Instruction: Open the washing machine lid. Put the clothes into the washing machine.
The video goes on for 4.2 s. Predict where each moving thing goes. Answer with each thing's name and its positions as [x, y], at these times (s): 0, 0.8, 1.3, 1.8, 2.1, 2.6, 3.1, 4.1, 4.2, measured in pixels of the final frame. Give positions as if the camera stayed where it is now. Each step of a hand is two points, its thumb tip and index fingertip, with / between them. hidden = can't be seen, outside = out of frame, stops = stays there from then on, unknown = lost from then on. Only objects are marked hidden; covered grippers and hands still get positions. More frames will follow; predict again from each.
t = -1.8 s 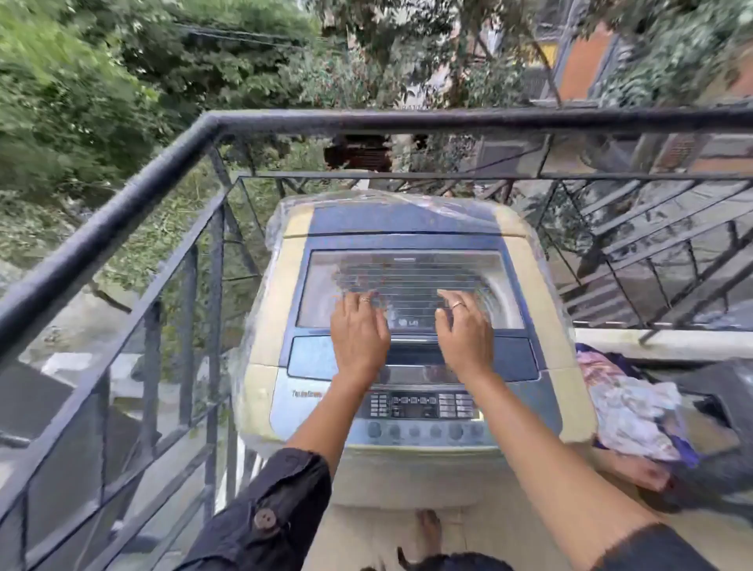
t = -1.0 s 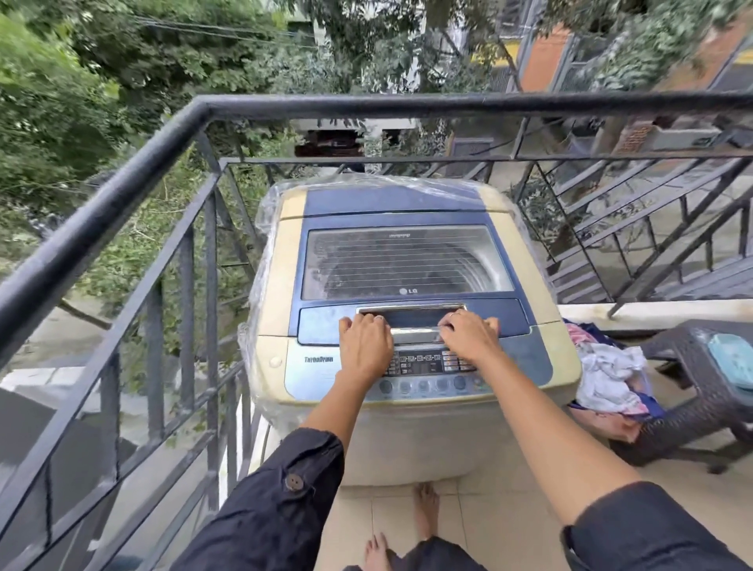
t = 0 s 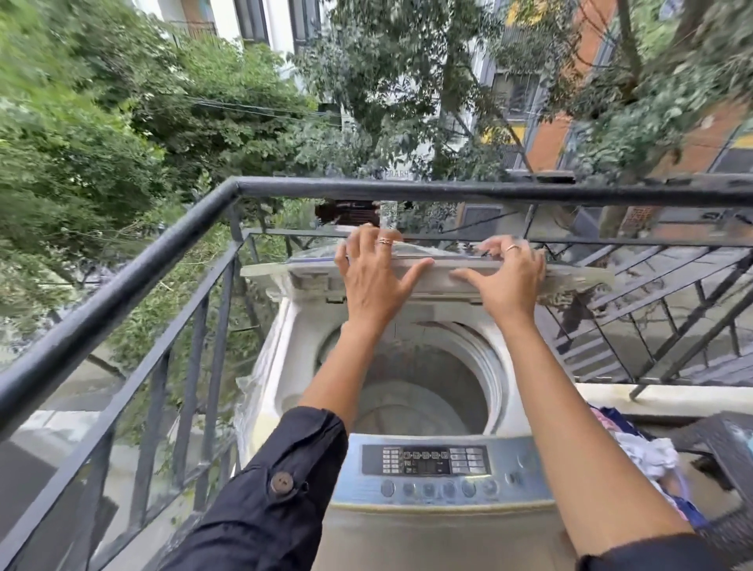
washing machine lid with window: [429, 273] [414, 241] [411, 242] [406, 244] [405, 245] [408, 246] [396, 269] stops
left hand: [430, 258]/[396, 239] [366, 186]/[364, 185] [370, 186]/[363, 178] [379, 188]/[350, 170] [388, 190]/[364, 169] [409, 200]/[401, 188] [442, 236]/[447, 232] [661, 357]/[649, 355] [660, 369]/[647, 363]
right hand: [447, 268]/[481, 252] [463, 176]/[457, 156] [457, 190]/[462, 152] [456, 195]/[463, 155] [453, 197]/[467, 153] [465, 205]/[486, 163] [507, 253]/[514, 231] [738, 371]/[723, 370] [737, 381]/[721, 382]

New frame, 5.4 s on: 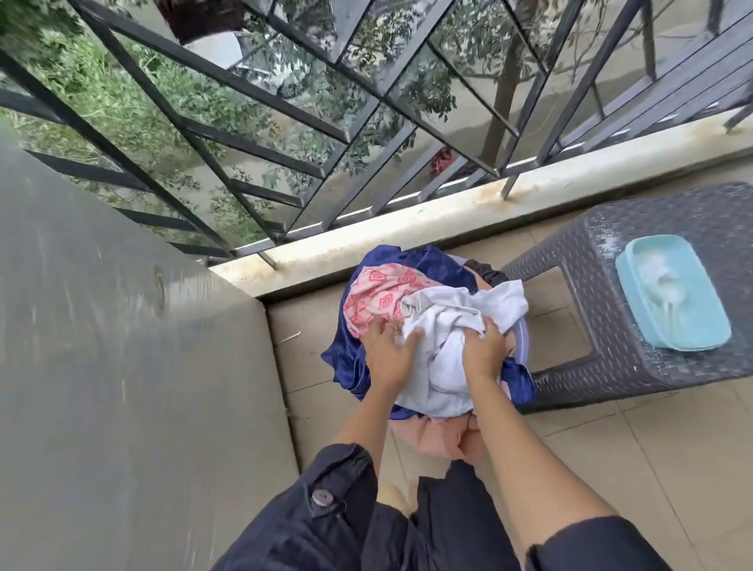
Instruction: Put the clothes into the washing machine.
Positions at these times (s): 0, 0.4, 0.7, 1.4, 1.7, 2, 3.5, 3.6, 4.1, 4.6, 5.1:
white garment: [445, 341] [470, 317] [455, 252] hidden hidden hidden hidden hidden hidden hidden hidden
pink patterned garment: [380, 294] [380, 294] [380, 294] [380, 294] [380, 294] [380, 294] [380, 294] [380, 294] [424, 338] [413, 337] [431, 314]
left hand: [420, 325]/[395, 329] [442, 262]/[415, 287] [382, 125]/[408, 209] unknown
right hand: [474, 325]/[476, 315] [523, 283]/[499, 284] [504, 124]/[460, 180] unknown

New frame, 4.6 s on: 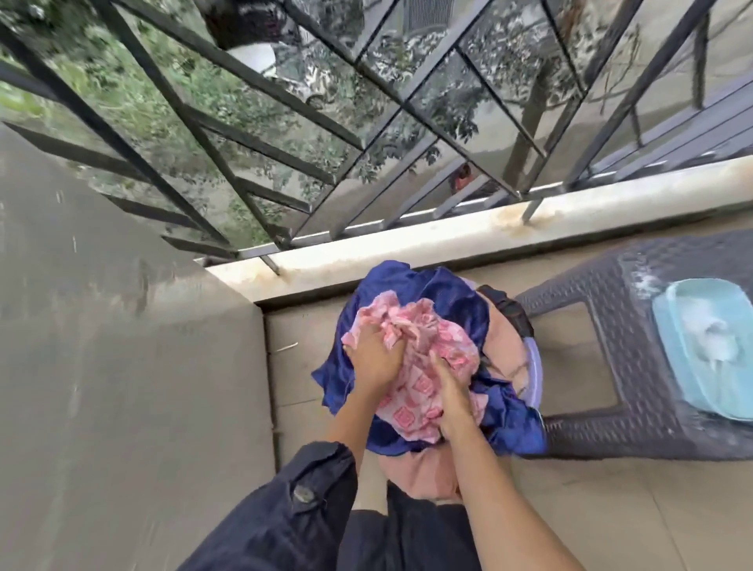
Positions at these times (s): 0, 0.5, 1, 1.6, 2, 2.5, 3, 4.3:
pink patterned garment: [414, 363] [436, 347] [185, 163] hidden hidden outside outside hidden
blue satin garment: [418, 292] [418, 292] [418, 292] [418, 292] [418, 292] [418, 292] [418, 292] [411, 354]
left hand: [406, 330]/[389, 319] [393, 278]/[392, 318] unknown
right hand: [429, 345]/[437, 355] [463, 280]/[444, 295] unknown

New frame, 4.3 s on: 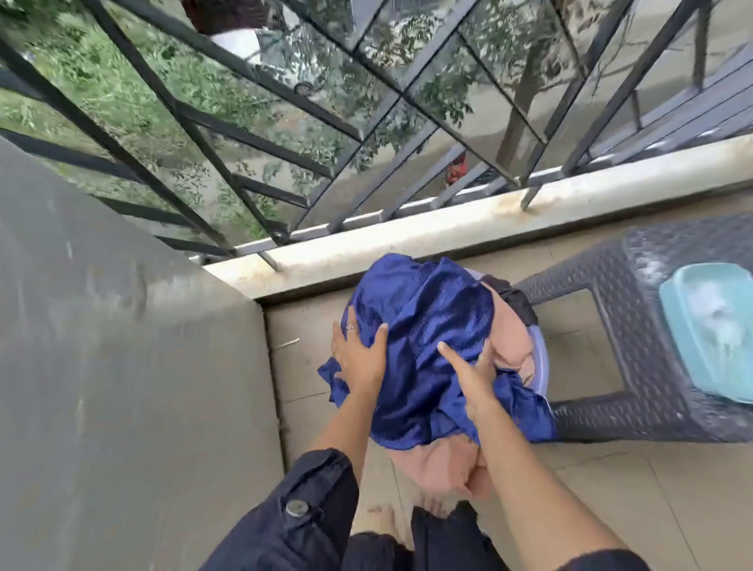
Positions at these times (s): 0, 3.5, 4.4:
blue satin garment: [418, 347] outside outside

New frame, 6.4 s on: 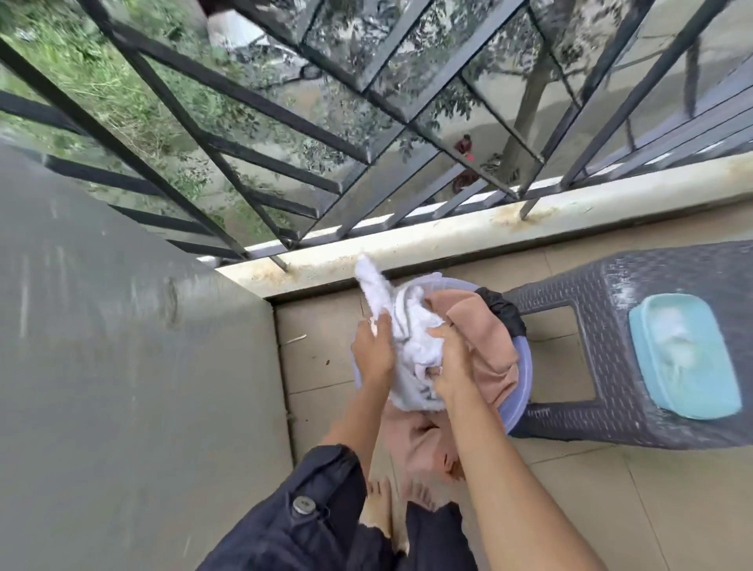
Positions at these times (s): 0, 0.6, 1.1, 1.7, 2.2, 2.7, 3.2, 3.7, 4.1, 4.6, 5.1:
small white towel: [409, 336] [378, 263] [136, 221] outside outside stops
peach garment: [471, 359] [471, 359] [471, 359] [471, 359] [471, 359] [471, 359] [471, 359] [450, 381] [438, 375] [437, 377] [451, 402]
left hand: [382, 312]/[385, 324] [216, 178]/[228, 213] unknown
right hand: [436, 335]/[426, 330] [348, 234]/[370, 247] unknown

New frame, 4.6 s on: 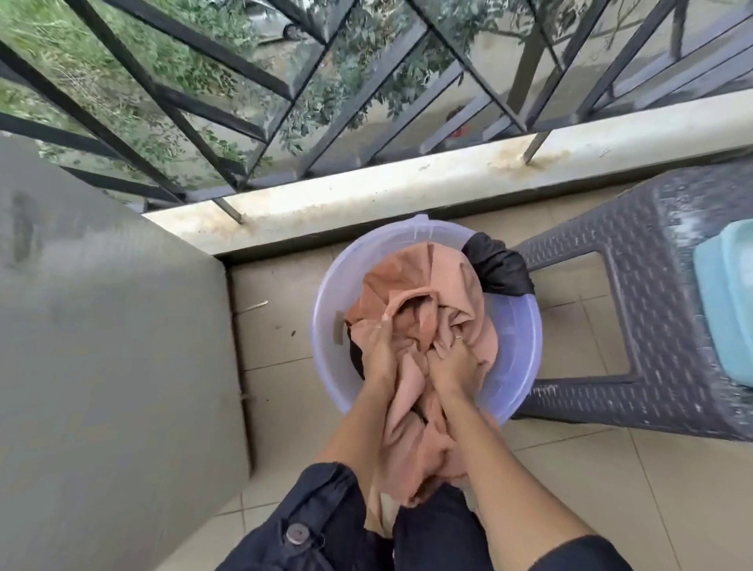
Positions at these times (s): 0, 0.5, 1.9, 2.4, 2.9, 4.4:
peach garment: [420, 347] [438, 380] hidden hidden hidden hidden
left hand: [389, 316]/[402, 325] [395, 300]/[397, 318] unknown
right hand: [436, 347]/[448, 333] [476, 349]/[496, 313] unknown

